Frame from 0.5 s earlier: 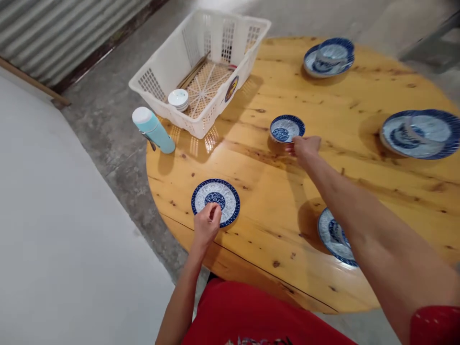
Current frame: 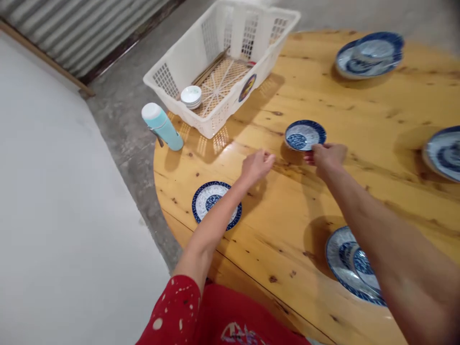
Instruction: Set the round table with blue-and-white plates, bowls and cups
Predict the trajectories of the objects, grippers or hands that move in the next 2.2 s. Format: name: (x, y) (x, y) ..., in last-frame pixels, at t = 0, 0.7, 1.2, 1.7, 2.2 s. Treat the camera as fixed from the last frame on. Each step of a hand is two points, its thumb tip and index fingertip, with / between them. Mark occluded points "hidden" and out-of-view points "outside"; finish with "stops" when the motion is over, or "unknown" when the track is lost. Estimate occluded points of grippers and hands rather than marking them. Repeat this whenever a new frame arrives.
blue-and-white patterned bowl: (304, 136) (269, 168) (221, 205) (215, 210) (213, 211)
left hand: (269, 156)/(268, 160) (251, 169)/(249, 179) (205, 208)/(202, 218) (204, 209)/(201, 219) (190, 205)/(190, 216)
right hand: (310, 149)/(309, 149) (286, 180)/(280, 179) (237, 211)/(236, 212) unknown

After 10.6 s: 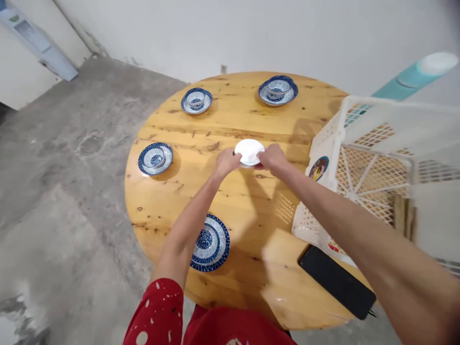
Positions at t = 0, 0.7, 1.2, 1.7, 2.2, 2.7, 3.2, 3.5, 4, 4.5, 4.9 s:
stack of small white dishes: (249, 156) (236, 153) stops
small white dish: (249, 150) (236, 149) (239, 151) (252, 162) (262, 272) (250, 268) (250, 267) (250, 267) (250, 267) (250, 264) (251, 260)
left hand: (239, 156)/(240, 161) (226, 151)/(228, 156) (226, 149)/(227, 149) unknown
right hand: (259, 158)/(257, 159) (243, 157)/(242, 158) (249, 154)/(248, 152) (265, 168)/(263, 164) (274, 276)/(275, 275) (262, 272)/(262, 268) (294, 287)/(293, 286) (304, 308)/(300, 305) (272, 296)/(272, 297) (258, 273)/(258, 274) (258, 270)/(258, 270)

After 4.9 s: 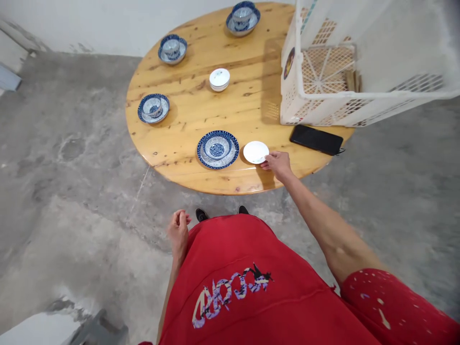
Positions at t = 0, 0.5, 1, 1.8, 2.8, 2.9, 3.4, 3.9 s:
left hand: (183, 211)/(185, 212) (190, 211)/(192, 212) (189, 209)/(192, 210) (137, 217)/(144, 216) (120, 148)/(126, 151) (122, 144)/(128, 146) (126, 109)/(131, 114) (145, 78)/(148, 83)
right hand: (263, 159)/(263, 158) (262, 158)/(262, 158) (261, 157)/(260, 157) (197, 179)/(201, 178) (149, 142)/(155, 149) (149, 139)/(155, 146) (167, 133)/(172, 139) (160, 115)/(164, 122)

